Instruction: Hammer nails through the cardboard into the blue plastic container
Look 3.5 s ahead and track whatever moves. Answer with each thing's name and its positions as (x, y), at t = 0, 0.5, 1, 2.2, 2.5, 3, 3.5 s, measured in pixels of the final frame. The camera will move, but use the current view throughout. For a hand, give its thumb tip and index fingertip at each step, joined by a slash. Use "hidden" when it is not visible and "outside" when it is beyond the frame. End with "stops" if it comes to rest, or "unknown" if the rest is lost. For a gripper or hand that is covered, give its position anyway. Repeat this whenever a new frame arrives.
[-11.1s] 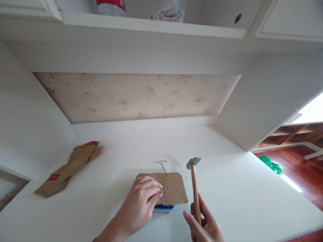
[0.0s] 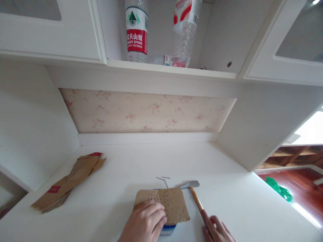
perforated cardboard piece: (163, 203) (156, 206) (153, 204) (154, 200) (154, 199) (152, 194) (145, 190)
small metal nail: hidden hidden hidden (157, 206) (157, 206) (151, 195) (141, 187)
left hand: (166, 217)/(168, 220) (159, 222)/(161, 221) (156, 220)/(159, 216) (146, 213)/(148, 199) (141, 216)/(152, 214) (142, 216)/(156, 202) (133, 210)/(147, 194)

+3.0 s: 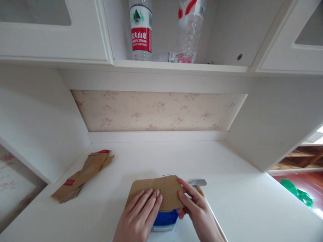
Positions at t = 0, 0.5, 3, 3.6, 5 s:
perforated cardboard piece: (158, 190) (152, 186) (158, 211) (159, 209) (158, 206)
blue plastic container: (165, 219) (165, 219) hidden (171, 238) (171, 238)
small metal nail: (158, 192) (148, 183) (162, 211) (166, 212) hidden
left hand: (149, 211)/(162, 198) (141, 204)/(154, 190) (159, 225)/(166, 216) (169, 236)/(168, 218) (157, 223)/(159, 211)

